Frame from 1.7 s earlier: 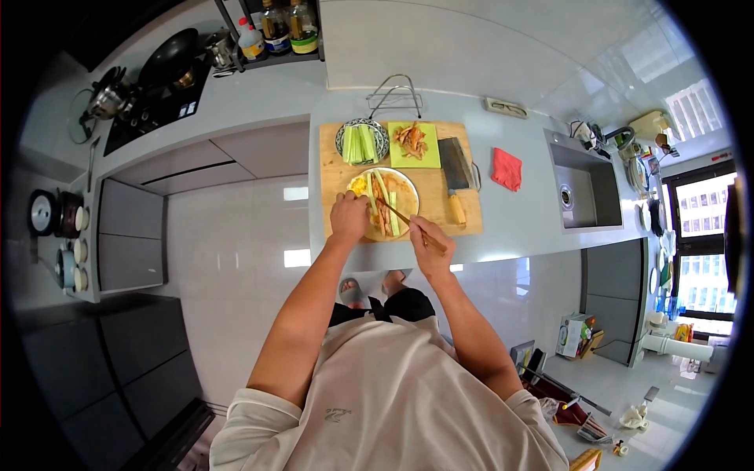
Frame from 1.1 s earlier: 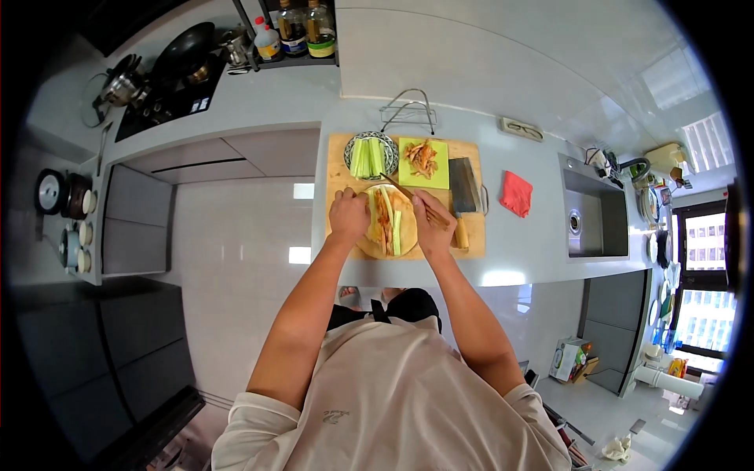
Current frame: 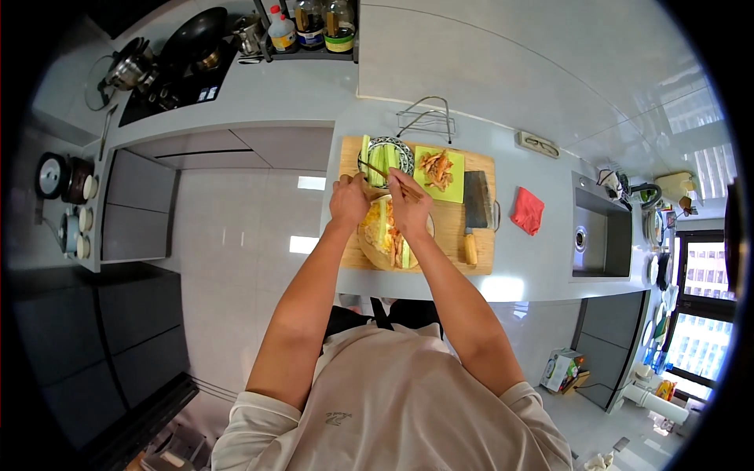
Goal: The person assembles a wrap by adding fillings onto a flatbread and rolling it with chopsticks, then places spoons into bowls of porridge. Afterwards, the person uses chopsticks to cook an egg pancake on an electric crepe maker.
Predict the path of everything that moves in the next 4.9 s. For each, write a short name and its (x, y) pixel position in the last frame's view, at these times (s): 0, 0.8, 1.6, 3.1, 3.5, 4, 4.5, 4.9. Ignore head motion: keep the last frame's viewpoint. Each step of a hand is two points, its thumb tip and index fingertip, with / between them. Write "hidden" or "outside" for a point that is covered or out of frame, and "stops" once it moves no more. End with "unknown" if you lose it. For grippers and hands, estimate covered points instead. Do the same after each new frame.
wooden chopsticks: (391, 178) (394, 191) (407, 295) (431, 279) (433, 278) (442, 273) (448, 269) (459, 278)
flatbread wrap: (389, 233) (389, 233) (389, 233) (398, 234) (406, 239) stops
cucumber stick: (364, 157) (366, 180) (383, 247) (381, 243) hidden hidden hidden hidden
left hand: (361, 194)/(361, 174) (358, 197)/(362, 178) (370, 258)/(379, 247) (370, 240)/(366, 235) (391, 244)/(391, 238) (398, 252)/(405, 245) (395, 251)/(397, 238) (398, 251)/(398, 235)
right hand: (390, 180)/(391, 170) (396, 192)/(396, 182) (410, 303)/(412, 293) (432, 288)/(433, 276) (433, 286)/(432, 275) (444, 280)/(446, 270) (448, 275)/(451, 265) (463, 279)/(465, 270)

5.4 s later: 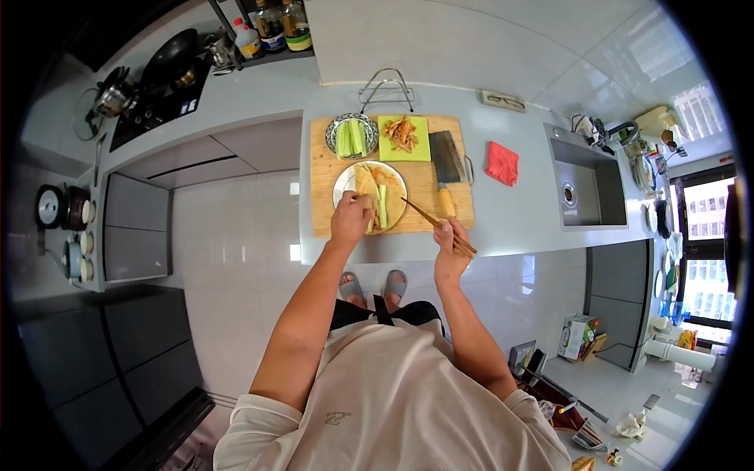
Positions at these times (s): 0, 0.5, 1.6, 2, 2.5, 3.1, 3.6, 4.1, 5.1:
wooden chopsticks: (438, 225) (427, 221) (371, 241) (404, 230) (401, 227) (415, 221) (416, 218) (412, 220) (407, 225)
flatbread wrap: (375, 198) (375, 198) (363, 199) (362, 199) (362, 199) (357, 200) (372, 195) (372, 197) (366, 201)
left hand: (370, 212)/(367, 197) (370, 212)/(367, 198) (363, 194)/(355, 206) (359, 196)/(346, 194) (360, 198)/(353, 201) (361, 201)/(343, 195) (372, 195)/(365, 190) (367, 201)/(355, 188) (367, 206)/(355, 187)
right hand: (447, 223)/(447, 217) (439, 222)/(438, 216) (375, 263)/(366, 254) (411, 233)/(411, 227) (408, 226)/(408, 222) (428, 221)/(425, 216) (417, 217)/(416, 212) (414, 224)/(415, 215) (414, 227)/(413, 222)

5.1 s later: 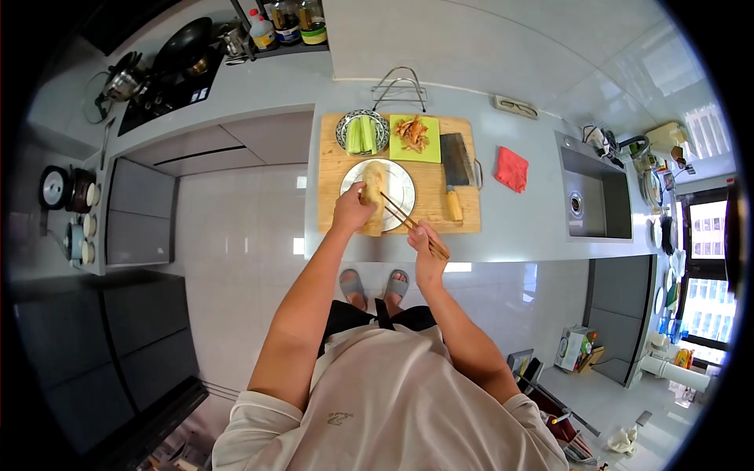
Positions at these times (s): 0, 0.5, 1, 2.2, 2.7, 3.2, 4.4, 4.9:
wooden chopsticks: (413, 226) (409, 214) (406, 212) (427, 211) (441, 206) (431, 207) (406, 223) (406, 223)
flatbread wrap: (373, 199) (373, 196) (372, 196) (367, 201) (360, 203) (354, 204) (347, 190) (347, 190)
white plate: (378, 195) (378, 195) (378, 195) (377, 194) (371, 198) (366, 207) (351, 203) (349, 203)
left hand: (374, 205)/(363, 184) (373, 216)/(362, 190) (369, 217)/(359, 194) (385, 228)/(381, 225) (372, 235)/(365, 229) (357, 237)/(346, 236) (315, 212)/(312, 202) (322, 228)/(313, 214)
right hand: (420, 229)/(419, 223) (412, 224)/(412, 215) (409, 222)/(408, 213) (432, 220)/(429, 213) (449, 214)/(445, 208) (435, 221)/(432, 214) (408, 239)/(404, 230) (404, 234)/(402, 226)

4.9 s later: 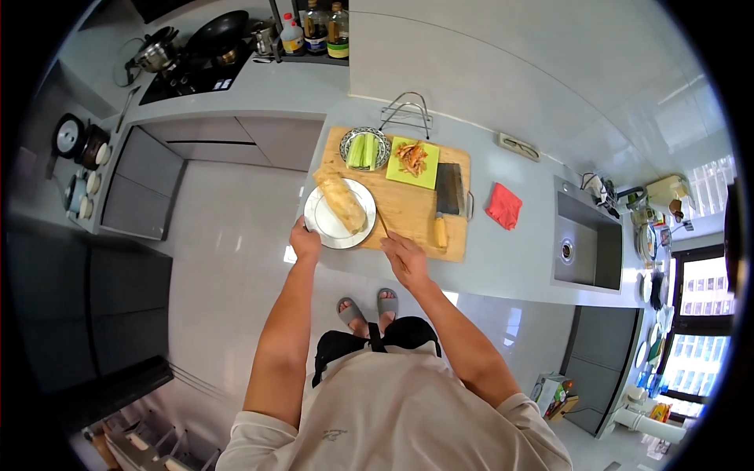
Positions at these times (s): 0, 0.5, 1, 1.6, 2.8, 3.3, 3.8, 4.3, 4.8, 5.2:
wooden chopsticks: (389, 239) (395, 223) stops
left hand: (310, 232)/(304, 217) (316, 221)/(309, 202) (308, 237)/(303, 216) (259, 223)/(259, 207) (209, 262)/(203, 247) (134, 255)/(129, 245) (105, 230)/(103, 225) (89, 221)/(88, 218) (86, 223)/(86, 223) (81, 217)/(86, 218)
right hand: (385, 248)/(383, 241) (398, 242)/(393, 231) (398, 236)/(390, 224) (310, 220)/(306, 212) (243, 260)/(237, 255) (152, 244)/(148, 241) (112, 208)/(111, 206) (94, 204)/(93, 201) (84, 201)/(84, 198) (87, 200)/(88, 196)

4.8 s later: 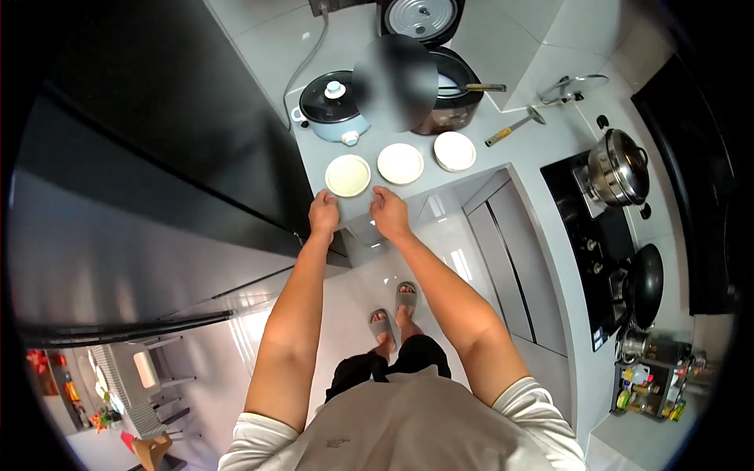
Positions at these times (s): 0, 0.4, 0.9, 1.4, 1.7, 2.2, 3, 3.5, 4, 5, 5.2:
cream bowl of porridge: (348, 175) (348, 176) (346, 178) (355, 181) (354, 188) (357, 188) (515, 289) (580, 324) (589, 316) (603, 318) (603, 318)
left hand: (327, 197)/(325, 190) (323, 171)/(327, 175) (319, 172)/(329, 179) (327, 179)/(335, 179) (330, 186)/(336, 186) (333, 184)/(339, 181) (501, 268)/(505, 262) (575, 307)/(575, 302) (586, 300)/(586, 298) (614, 330)/(624, 329) (614, 337)/(623, 335)
right hand: (374, 201)/(375, 189) (367, 179)/(371, 168) (364, 182)/(362, 173) (374, 186)/(371, 180) (373, 191)/(370, 184) (376, 194)/(373, 185) (522, 310)/(525, 299) (580, 340)/(583, 332) (589, 330)/(591, 323) (625, 345)/(625, 343) (629, 358)/(628, 355)

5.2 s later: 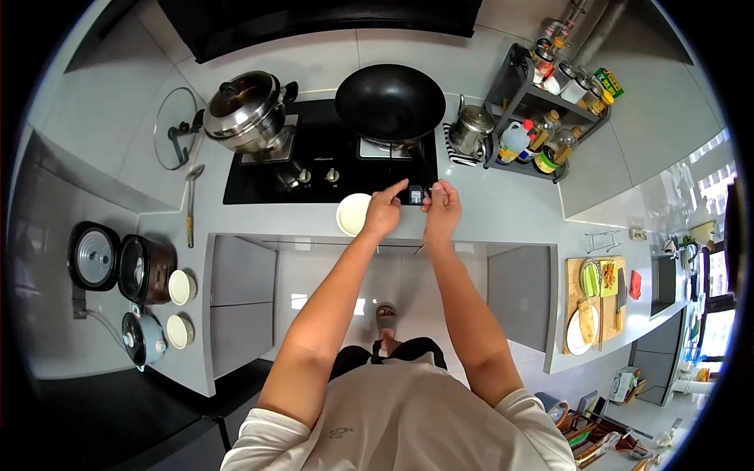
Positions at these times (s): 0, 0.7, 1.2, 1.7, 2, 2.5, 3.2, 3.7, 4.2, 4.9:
cream bowl of porridge: (181, 287) (181, 287) (181, 287) (181, 287) (181, 287) (181, 287) (181, 287) (181, 287) (185, 283) (247, 231)
left hand: (396, 199)/(405, 182) (333, 223)/(327, 207) (343, 210)/(336, 193) (394, 194)/(392, 174) (392, 196)/(391, 175) (338, 225)/(333, 211) (221, 287)/(213, 278) (171, 300)/(171, 295) (173, 293)/(175, 286) (228, 238)/(233, 232)
right hand: (437, 184)/(437, 181) (389, 221)/(388, 214) (426, 203)/(418, 198) (445, 187)/(442, 181) (457, 190)/(445, 189) (379, 220)/(380, 215) (244, 267)/(243, 263) (187, 280)/(189, 275) (187, 277)/(187, 272) (252, 229)/(252, 223)

